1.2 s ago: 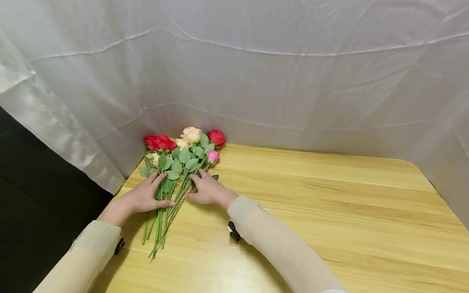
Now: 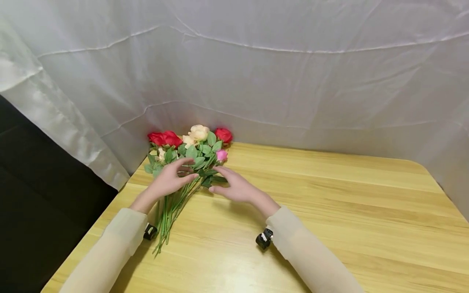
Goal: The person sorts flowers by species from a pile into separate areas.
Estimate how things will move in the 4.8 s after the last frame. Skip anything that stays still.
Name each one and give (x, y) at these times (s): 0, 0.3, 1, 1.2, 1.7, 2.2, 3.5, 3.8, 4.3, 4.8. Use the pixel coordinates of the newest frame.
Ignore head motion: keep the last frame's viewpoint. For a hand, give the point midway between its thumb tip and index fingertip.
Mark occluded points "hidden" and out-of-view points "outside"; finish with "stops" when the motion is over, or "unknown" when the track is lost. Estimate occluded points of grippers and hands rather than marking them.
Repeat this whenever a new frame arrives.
red rose with leafy stem: (210, 157) (210, 157) (212, 156) (213, 156) (216, 151) (215, 149) (260, 141) (293, 145) (346, 150) (393, 164)
left hand: (197, 168) (200, 173) (203, 173) (205, 172) (210, 168) (211, 167) (211, 171) (204, 178) (198, 187) (200, 189)
right hand: (213, 176) (218, 179) (209, 183) (205, 186) (203, 189) (205, 189) (258, 192) (291, 194) (340, 198) (383, 211)

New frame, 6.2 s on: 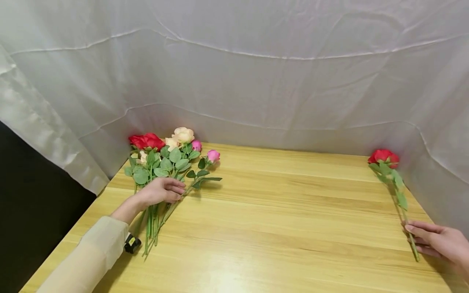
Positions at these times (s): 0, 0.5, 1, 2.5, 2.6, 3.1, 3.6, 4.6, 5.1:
pink rose with dark leaves: (199, 176) (196, 172) (196, 170) (227, 145) (230, 145) (249, 148) (256, 149) (275, 144) (308, 146)
left hand: (184, 191) (185, 191) (185, 190) (230, 165) (235, 165) (252, 168) (259, 169) (258, 169) (232, 165)

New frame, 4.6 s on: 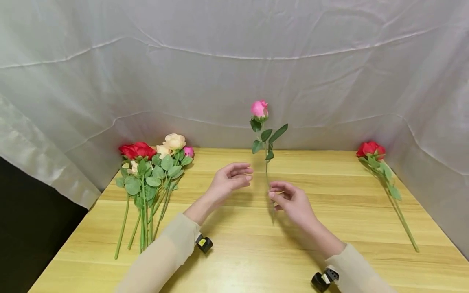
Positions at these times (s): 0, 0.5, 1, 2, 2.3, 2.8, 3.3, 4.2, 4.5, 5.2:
pink rose with dark leaves: (266, 146) (299, 146) (324, 150) (325, 170) (312, 177) (305, 178) stops
large cream rose: (168, 163) (168, 163) (168, 163) (168, 163) (168, 163) (168, 163) (167, 165) (169, 163) (169, 161) (173, 150)
left hand: (251, 172) (224, 169) (190, 171) (167, 180) (166, 182) (167, 184) (167, 186) (168, 183) (169, 181) (186, 172)
right hand: (271, 190) (298, 189) (325, 191) (332, 200) (324, 203) (317, 207) (316, 208) (316, 207) (319, 200) (314, 178)

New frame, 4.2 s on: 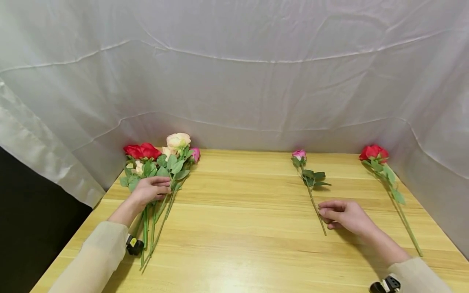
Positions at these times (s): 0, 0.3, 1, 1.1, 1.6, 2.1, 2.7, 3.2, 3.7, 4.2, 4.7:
large cream rose: (174, 164) (175, 161) (180, 150) (182, 149) (203, 143) (222, 141) (229, 144) (234, 144) (242, 149) (245, 163) (244, 173)
left hand: (172, 183) (174, 181) (191, 173) (195, 172) (219, 169) (236, 169) (240, 173) (242, 174) (221, 172) (183, 169) (173, 178)
right hand: (320, 209) (323, 202) (320, 180) (313, 179) (274, 187) (250, 195) (246, 198) (246, 199) (252, 197) (256, 202) (256, 206)

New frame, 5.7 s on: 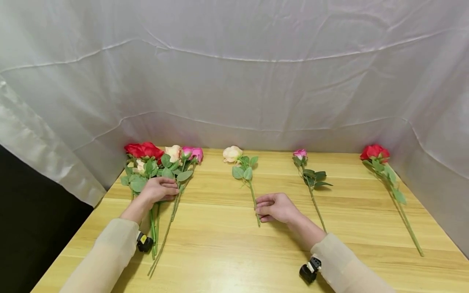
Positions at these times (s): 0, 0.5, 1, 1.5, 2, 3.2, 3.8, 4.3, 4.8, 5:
long-stemmed pink rose with green leaves: (181, 179) (182, 179) (182, 178) (180, 176) (176, 169) (238, 156) (249, 158) (262, 156) (300, 162) (310, 165)
left hand: (179, 186) (180, 187) (180, 185) (179, 183) (177, 175) (242, 163) (252, 164) (245, 164) (212, 168) (198, 170)
right hand: (257, 206) (256, 207) (257, 207) (259, 205) (266, 205) (256, 198) (266, 197) (280, 195) (312, 197) (325, 199)

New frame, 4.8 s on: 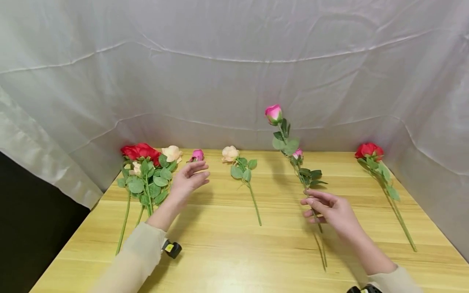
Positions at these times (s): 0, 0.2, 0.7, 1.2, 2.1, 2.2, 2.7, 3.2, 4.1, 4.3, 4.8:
long-stemmed pink rose with green leaves: (294, 160) (304, 164) (322, 176) (320, 182) stops
pink rosebud with bare stem: (191, 175) (191, 175) (191, 175) (191, 175) (191, 178) (192, 178) (194, 178) (191, 171) (225, 157) (244, 158) (276, 163)
left hand: (208, 168) (194, 170) (176, 177) (179, 184) (184, 188) (184, 189) (186, 191) (186, 187) (223, 181) (241, 183) (267, 193)
right hand: (307, 195) (320, 197) (340, 208) (335, 211) (330, 209) (330, 209) (329, 209) (330, 198) (284, 187) (276, 183) (276, 174)

